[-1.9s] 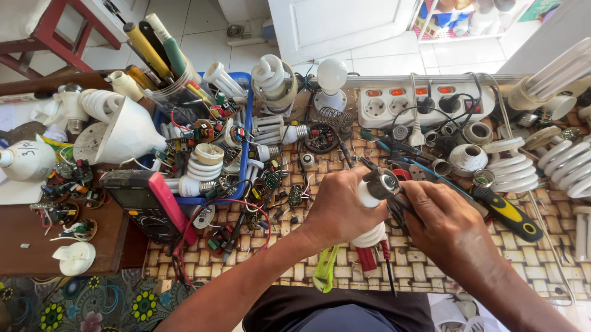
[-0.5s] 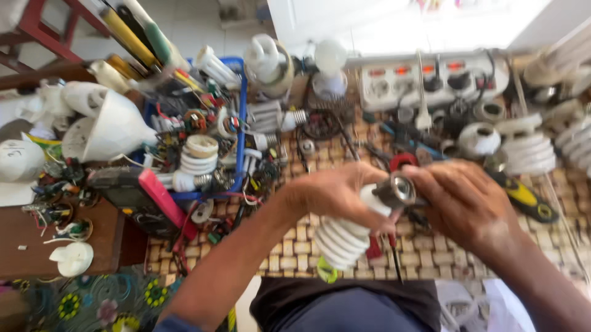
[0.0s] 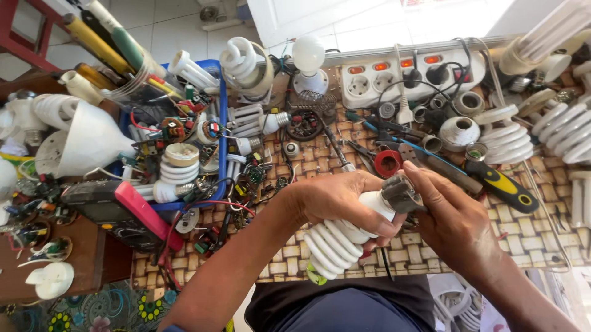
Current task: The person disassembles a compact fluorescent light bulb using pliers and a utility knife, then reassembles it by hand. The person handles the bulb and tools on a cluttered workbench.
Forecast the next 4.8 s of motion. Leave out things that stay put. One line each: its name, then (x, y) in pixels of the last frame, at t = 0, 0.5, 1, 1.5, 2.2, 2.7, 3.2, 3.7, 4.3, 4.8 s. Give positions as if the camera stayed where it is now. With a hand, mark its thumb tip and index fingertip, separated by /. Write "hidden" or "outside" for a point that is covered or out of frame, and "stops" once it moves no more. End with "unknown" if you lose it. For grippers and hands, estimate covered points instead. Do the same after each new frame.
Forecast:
white spiral fluorescent bulb: (338, 243) (353, 236) (349, 245) (338, 243) (375, 249) (375, 259) (378, 249) (385, 223) (385, 209) (371, 213)
black ring-jaw pliers: (404, 196) (448, 170) (459, 190) stops
metal screw cap of the bulb: (386, 193) (388, 181) (389, 191) (438, 163) (450, 156) stops
white plastic bulb housing: (375, 207) (375, 193) (376, 203) (362, 202) (385, 204) (387, 215) (389, 213) (391, 220) (393, 208) (401, 207)
left hand: (393, 235)/(389, 230) (402, 214)/(394, 209) (388, 209)/(377, 200) (375, 219)/(364, 214) (406, 230)/(402, 203) (403, 240)/(402, 208) (408, 229)/(396, 202) (409, 232)/(397, 202) (391, 219)/(393, 184) (400, 225)/(382, 184)
right hand: (432, 198)/(407, 169) (453, 193)/(465, 166) (395, 196)/(393, 183) (437, 176)/(431, 158) (413, 209)/(409, 188) (406, 222)/(403, 209) (409, 223)/(407, 216) (411, 229)/(412, 229) (391, 226)/(397, 196) (412, 220)/(411, 197)

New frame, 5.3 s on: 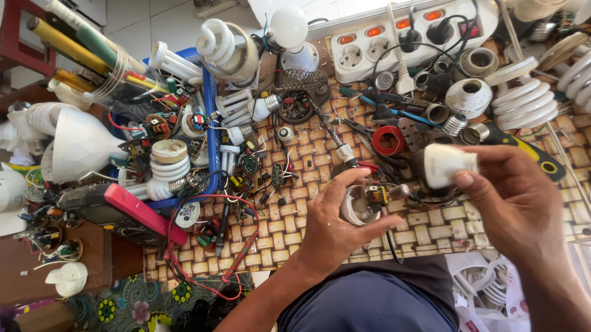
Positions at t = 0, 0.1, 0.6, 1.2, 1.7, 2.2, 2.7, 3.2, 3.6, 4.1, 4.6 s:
white spiral fluorescent bulb: (358, 205) (361, 210) (366, 211) (359, 207) (363, 215) (372, 239) (385, 214) (369, 223) (325, 223) (320, 227) (316, 231)
white plastic bulb housing: (449, 166) (469, 150) (483, 143) stops
round circuit board with yellow transformer: (380, 195) (383, 199) (389, 201) (388, 205) (387, 206) (375, 201) (355, 201) (337, 202) (296, 194) stops
red alligator clip leads: (367, 168) (367, 168) (367, 168) (367, 168) (367, 168) (367, 168) (367, 168) (367, 168) (367, 168) (367, 168) (386, 151)
left hand: (396, 221)/(367, 174) (401, 229)/(364, 177) (408, 241)/(369, 178) (392, 241)/(367, 185) (393, 250)/(379, 189) (363, 206)/(382, 193) (352, 218)/(355, 180) (335, 220)/(337, 184) (287, 207)/(299, 177) (285, 204)/(300, 175) (282, 202)/(301, 176)
right hand: (458, 175)/(465, 155) (470, 165)/(487, 140) (404, 208)/(403, 190) (408, 206)/(407, 198) (405, 202)/(409, 198) (393, 202)/(394, 188) (370, 239)/(382, 188) (354, 247)/(364, 200) (394, 199)/(395, 184) (385, 178)/(395, 168) (404, 174)/(400, 169)

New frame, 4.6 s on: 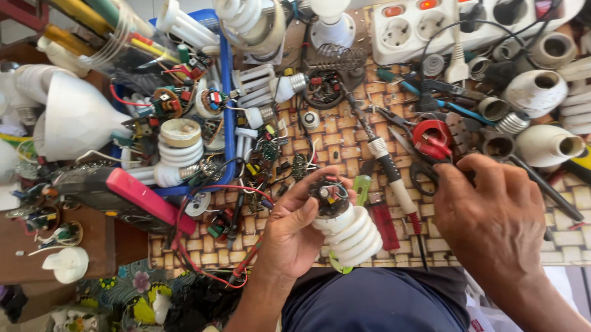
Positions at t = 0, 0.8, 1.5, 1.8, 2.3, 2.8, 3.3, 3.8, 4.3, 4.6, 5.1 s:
white spiral fluorescent bulb: (351, 236) (354, 254) (367, 239) (366, 232) (355, 251) (356, 237) (376, 221) (373, 185) (380, 191) (381, 186) (385, 192)
round circuit board with yellow transformer: (330, 195) (336, 206) (350, 211) (347, 204) (354, 199) (351, 206) (350, 206) (344, 200) (344, 200) (340, 193) (350, 206)
black-handled scissors: (423, 169) (425, 173) (466, 170) (532, 164) (415, 247) (408, 245) (425, 247) (399, 254) (388, 250) (392, 252) (387, 243)
red alligator clip leads: (434, 148) (443, 156) (467, 151) (414, 175) stops
left hand: (314, 201)/(334, 170) (319, 208)/(347, 180) (340, 221)/(351, 183) (338, 212)/(347, 177) (340, 199)/(361, 176) (347, 215)/(351, 183) (350, 220)/(339, 186) (352, 220)/(324, 196) (354, 218)/(331, 187) (351, 213)/(331, 181) (360, 226)/(339, 194)
right hand: (450, 175)/(446, 168) (432, 185)/(453, 181) (478, 191)/(477, 182) (537, 186)/(509, 165) (430, 270)/(436, 258) (414, 268)/(424, 254) (423, 278)/(435, 255) (420, 272)/(410, 298) (398, 260)/(394, 290) (404, 265)/(396, 290) (395, 254)/(387, 280)

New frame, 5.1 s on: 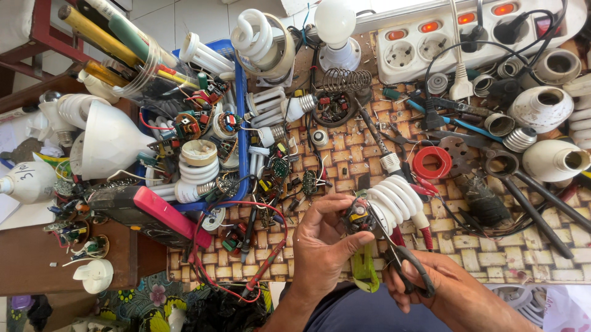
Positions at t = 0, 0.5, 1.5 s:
white spiral fluorescent bulb: (392, 203) (382, 196) (388, 195)
round circuit board with yellow transformer: (357, 217) (350, 214) (345, 201)
black-handled scissors: (397, 255) (388, 245) (430, 172)
left hand: (368, 237)/(347, 205) (360, 231)/(339, 205) (346, 214)/(340, 183)
right hand: (404, 265)/(398, 291) (398, 256)/(397, 282) (424, 208)/(421, 172)

